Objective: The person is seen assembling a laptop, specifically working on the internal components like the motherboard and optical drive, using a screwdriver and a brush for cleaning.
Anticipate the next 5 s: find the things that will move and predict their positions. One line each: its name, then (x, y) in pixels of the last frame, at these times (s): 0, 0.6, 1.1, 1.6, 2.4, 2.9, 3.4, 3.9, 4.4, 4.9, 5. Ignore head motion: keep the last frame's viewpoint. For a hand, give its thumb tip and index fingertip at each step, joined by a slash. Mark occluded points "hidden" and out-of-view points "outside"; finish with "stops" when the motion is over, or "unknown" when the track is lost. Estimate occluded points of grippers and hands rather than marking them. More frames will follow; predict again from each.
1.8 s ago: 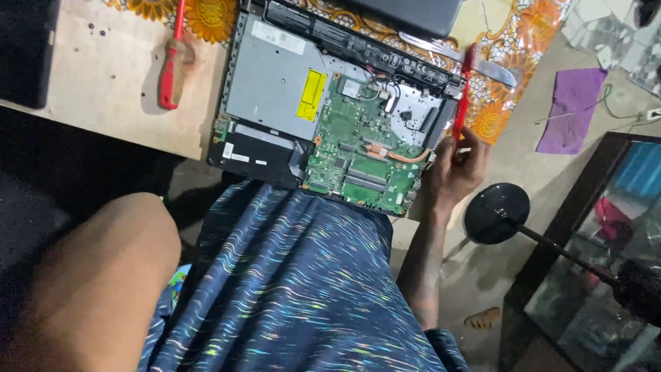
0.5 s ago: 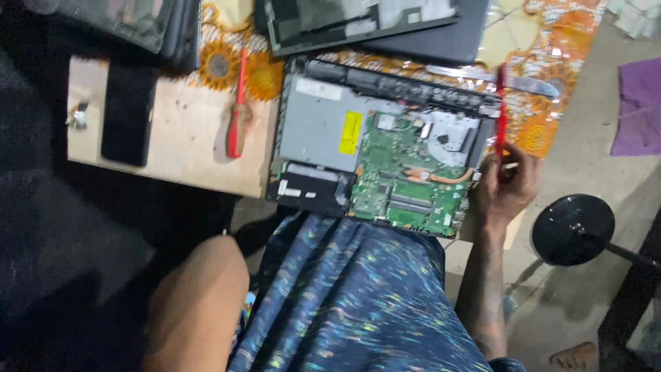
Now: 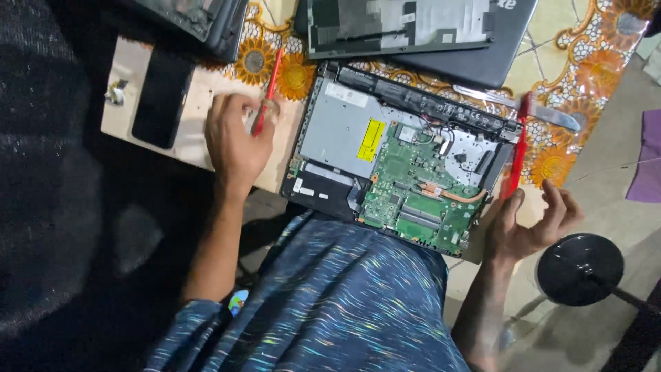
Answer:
red and brown screwdriver: (268, 101) (254, 96) (531, 199) (629, 142) (601, 122) (587, 102) (595, 91) (584, 95) (593, 99) (606, 106) (604, 109)
left hand: (267, 114)/(257, 109) (268, 132)/(243, 125) (470, 192)/(462, 191) (500, 133)/(512, 114) (488, 132)/(510, 123) (491, 132)/(511, 122) (492, 129)/(509, 121) (489, 128)/(508, 119) (528, 123)/(563, 105) (558, 125)/(611, 100) (568, 128)/(606, 105)
right hand: (521, 192)/(542, 183) (415, 192)/(419, 183) (500, 208)/(511, 195) (593, 154)/outside (577, 136)/outside (557, 114)/(624, 113) (563, 102)/(636, 81) (596, 100)/(648, 81) (605, 104)/(652, 80) (616, 115)/(647, 123) (613, 127)/(645, 121)

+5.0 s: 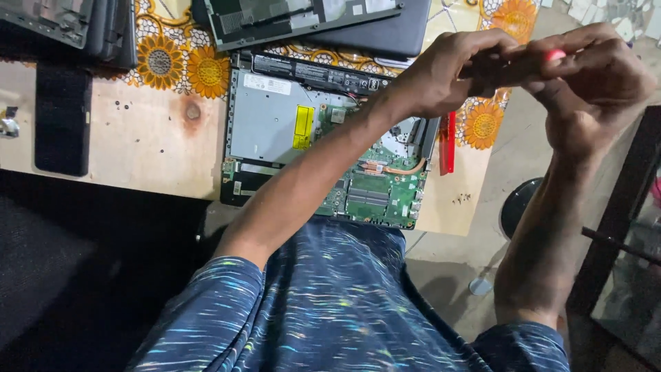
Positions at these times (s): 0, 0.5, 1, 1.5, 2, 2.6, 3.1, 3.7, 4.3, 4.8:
red and brown screwdriver: (516, 65) (475, 57) (492, 53) (506, 66) (505, 59) (504, 62) (499, 72) (508, 70) (508, 71) (512, 78)
left hand: (492, 88)/(519, 61) (497, 67)/(485, 67) (463, 86)/(466, 79) (464, 89)/(461, 86) (458, 90)/(463, 83) (453, 90)/(455, 86) (431, 87)/(453, 83) (444, 85)/(452, 88) (436, 86)/(448, 92) (441, 87)/(449, 92)
right hand: (529, 82)/(555, 72) (473, 65)/(512, 47) (479, 63)/(492, 42) (464, 73)/(488, 51) (465, 72)/(477, 60) (460, 76)/(475, 65) (467, 84)/(476, 67) (462, 87)/(477, 65) (476, 89)/(488, 61) (470, 83)/(486, 70)

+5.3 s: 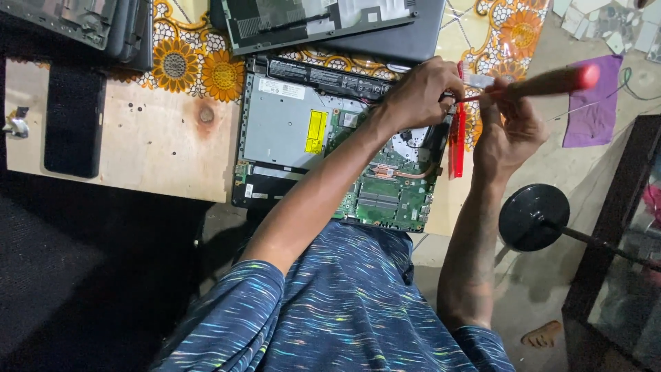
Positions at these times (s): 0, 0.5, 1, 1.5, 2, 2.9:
red and brown screwdriver: (519, 89) (532, 86) (568, 150) (514, 184) (495, 180) (494, 164)
left hand: (448, 100)/(456, 103) (455, 96)/(453, 100) (451, 90)/(453, 87) (220, 166)/(215, 153) (220, 162)/(221, 155) (216, 163)/(213, 145)
right hand: (486, 101)/(503, 79) (493, 97)/(511, 80) (540, 146)/(563, 140) (505, 200)/(511, 201) (486, 201)/(490, 191) (488, 186)/(492, 172)

